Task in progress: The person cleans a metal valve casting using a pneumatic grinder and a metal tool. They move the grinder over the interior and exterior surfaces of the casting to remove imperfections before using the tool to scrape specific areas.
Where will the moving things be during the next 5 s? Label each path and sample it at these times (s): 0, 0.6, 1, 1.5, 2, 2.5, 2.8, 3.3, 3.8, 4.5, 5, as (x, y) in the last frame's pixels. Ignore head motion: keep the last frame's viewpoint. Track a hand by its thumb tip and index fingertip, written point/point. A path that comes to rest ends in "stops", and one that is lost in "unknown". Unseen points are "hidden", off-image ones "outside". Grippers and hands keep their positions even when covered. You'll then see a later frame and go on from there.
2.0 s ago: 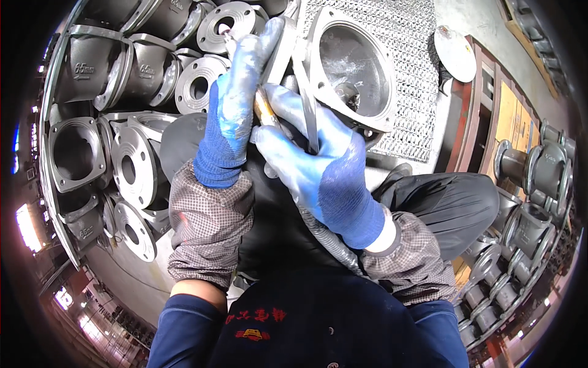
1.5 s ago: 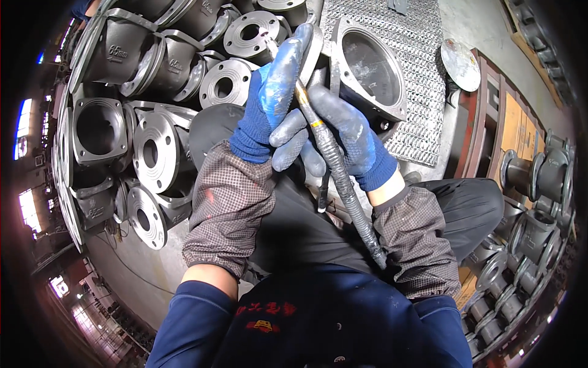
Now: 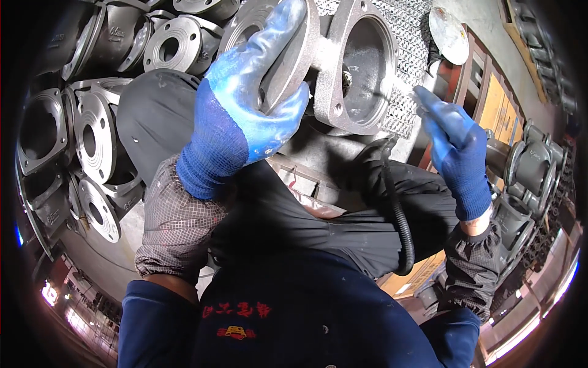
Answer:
gray flanged metal valve casting: (326, 66) (328, 67) (329, 66) (333, 67) (334, 67) (334, 64) (322, 60) (304, 33) (279, 36) (316, 58) (318, 66)
long flat metal scraper: (406, 92) (485, 145) (485, 146) (483, 149) (480, 151) (482, 136) (363, 69) (407, 69) (358, 83) (380, 114) (405, 82)
left hand: (301, 82)/(305, 5) (301, 91)/(306, 17) (310, 85)/(308, 13) (302, 91)/(307, 19) (307, 91)/(312, 18) (303, 89)/(308, 14) (296, 81)/(292, 10) (237, 18)/outside (209, 39)/(216, 22) (252, 44)/(252, 18) (261, 40)/(266, 24)
right hand: (433, 122)/(423, 93) (413, 112)/(397, 97) (415, 100)/(404, 88) (417, 110)/(406, 91) (415, 107)/(398, 86) (406, 97)/(393, 82) (401, 85)/(371, 58) (409, 63)/(393, 53) (365, 53)/(358, 42) (404, 87)/(373, 80) (414, 88)/(413, 59)

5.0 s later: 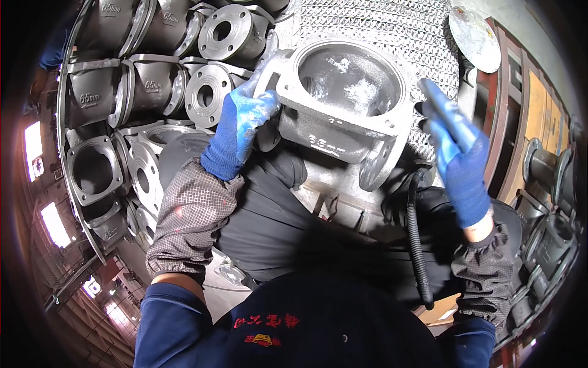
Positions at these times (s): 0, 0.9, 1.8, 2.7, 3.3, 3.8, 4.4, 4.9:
gray flanged metal valve casting: (336, 109) (331, 119) (333, 120) (335, 117) (333, 116) (342, 111) (330, 124) (342, 140)
long flat metal scraper: (424, 115) (416, 38) (432, 55) (442, 47) (445, 48) (424, 80) (388, 130) (376, 136)
left hand: (275, 93)/(280, 72) (278, 98)/(275, 75) (276, 97)/(281, 79) (282, 99)/(276, 66) (277, 98)/(284, 75) (281, 99)/(289, 73) (274, 61)/(281, 41) (330, 127)/(326, 117)
right hand: (436, 120)/(430, 87) (349, 70)/(346, 66) (354, 83)/(350, 76) (365, 71)/(358, 58) (373, 60)/(353, 55) (401, 42)/(392, 32) (390, 131)/(389, 109) (377, 133)/(378, 117)

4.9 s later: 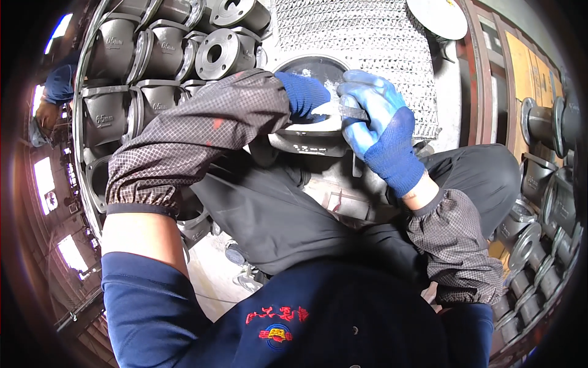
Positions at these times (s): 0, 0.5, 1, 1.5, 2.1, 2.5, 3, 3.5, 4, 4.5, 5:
gray flanged metal valve casting: (320, 120) (307, 112) (303, 95) (309, 82) (304, 96) (323, 101) (334, 88) (303, 105) (322, 97) (324, 98) (312, 95)
long flat metal scraper: (349, 110) (360, 84) (400, 102) (395, 94) (374, 156) (379, 163) (379, 162) (370, 163) (402, 147) (399, 152) (434, 97)
left hand: (319, 120)/(315, 112) (252, 83)/(268, 76) (259, 65)/(268, 53) (253, 56)/(266, 47) (253, 71)/(260, 55) (266, 82)/(274, 59) (286, 83)/(282, 51) (257, 95)/(263, 72) (299, 81)/(283, 66) (294, 71)/(302, 66) (252, 50)/(250, 52)
right hand: (349, 108)/(347, 94) (360, 69)/(358, 59) (390, 82)/(381, 74) (382, 81)/(374, 73) (394, 76)/(379, 73) (400, 81)/(384, 78) (401, 95)/(389, 85) (396, 83)/(376, 79) (415, 77)/(406, 70) (412, 76)/(397, 71) (428, 62)/(409, 62)

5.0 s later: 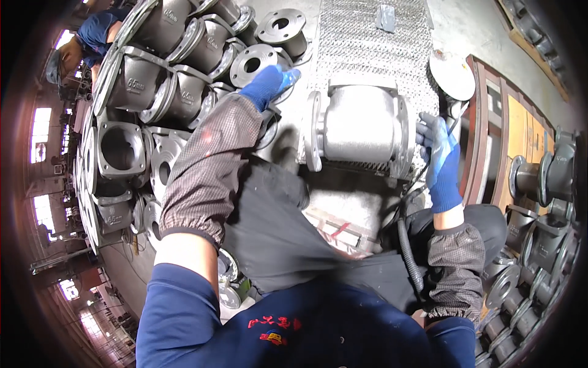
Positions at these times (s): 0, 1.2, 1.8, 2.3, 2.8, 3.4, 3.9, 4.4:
gray flanged metal valve casting: (358, 124) (358, 124) (358, 124) (358, 124) (368, 130) (364, 126) (368, 108) (377, 107)
long flat metal scraper: (439, 147) hidden (422, 95) (452, 167) (408, 183) (407, 177) (439, 104) hidden
left hand: (294, 75)/(290, 76) (384, 165)/(402, 147) (388, 144)/(389, 104) (266, 91)/(285, 98) (312, 98)/(323, 88) (311, 66)/(327, 63) (304, 62)/(316, 60) (305, 77)/(312, 64)
right hand: (440, 118)/(425, 116) (397, 90)/(397, 71) (392, 121)/(384, 103) (462, 127)/(446, 125) (427, 119)/(414, 113) (429, 97)/(416, 89) (426, 101)/(417, 91) (429, 111)/(429, 99)

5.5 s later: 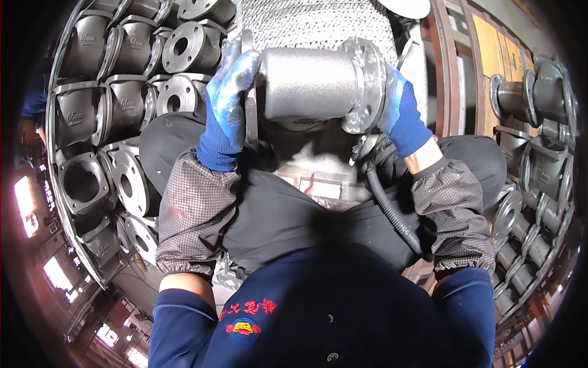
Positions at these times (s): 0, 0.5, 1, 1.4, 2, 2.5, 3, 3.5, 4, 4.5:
gray flanged metal valve casting: (311, 85) (282, 84) (269, 71) (259, 72) (272, 39) (276, 42) (267, 71) (289, 77) (308, 103) (320, 78)
long flat metal scraper: (360, 147) (363, 113) (378, 98) hidden hidden hidden hidden (344, 134) (403, 110) (402, 85)
left hand: (251, 71)/(255, 53) (207, 63)/(221, 54) (211, 32)/(231, 30) (210, 27)/(225, 23) (221, 10)/(236, 12) (221, 26)/(230, 21) (260, 45)/(236, 24) (265, 21)/(256, 10) (353, 60)/(330, 3) (307, 82)/(320, 63)
right hand: (381, 60)/(366, 57) (342, 52)/(346, 33) (333, 10)/(337, 12) (340, 32)/(345, 11) (348, 19)/(344, 12) (353, 27)/(343, 20) (365, 52)/(348, 45) (368, 57)/(353, 54) (417, 36)/(403, 32) (386, 43)/(373, 52)

